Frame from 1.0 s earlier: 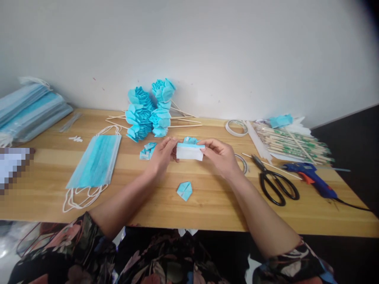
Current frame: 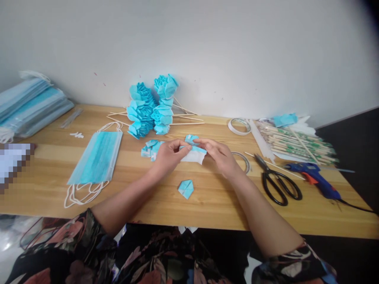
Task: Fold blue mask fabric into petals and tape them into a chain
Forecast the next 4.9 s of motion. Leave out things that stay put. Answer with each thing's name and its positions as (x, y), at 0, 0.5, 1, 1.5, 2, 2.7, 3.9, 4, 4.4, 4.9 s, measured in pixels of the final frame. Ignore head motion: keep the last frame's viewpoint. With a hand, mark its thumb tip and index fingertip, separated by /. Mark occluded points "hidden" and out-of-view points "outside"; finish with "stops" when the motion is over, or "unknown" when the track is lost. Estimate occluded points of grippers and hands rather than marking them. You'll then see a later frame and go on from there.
blue and white rectangular mask fabric piece: (194, 155) (194, 153) (196, 159) (201, 159) (206, 171) (208, 167) stops
folded blue fabric petal: (186, 189) (186, 189) (186, 189) (186, 189) (186, 189) (195, 158) (197, 146) (197, 146) (199, 145) (197, 148)
left hand: (192, 147)/(190, 151) (191, 146)/(189, 152) (195, 153)/(193, 158) (196, 153)/(192, 162) (188, 140)/(188, 151) (196, 151)/(196, 156) (192, 152)/(188, 157) (191, 151)/(188, 156) (193, 152)/(193, 152) (194, 150)/(189, 155)
right hand: (204, 144)/(194, 143) (201, 147)/(200, 151) (200, 148)/(201, 152) (206, 143)/(206, 148) (196, 158)/(194, 160) (201, 154)/(200, 156) (208, 144)/(200, 136) (210, 142)/(201, 135) (201, 152)/(197, 137) (200, 157)/(193, 139)

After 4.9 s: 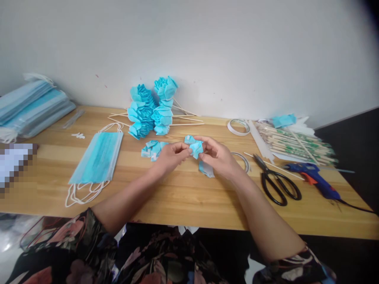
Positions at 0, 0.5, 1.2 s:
right hand: (199, 157)/(192, 140) (203, 149)/(198, 138) (210, 141)/(203, 134)

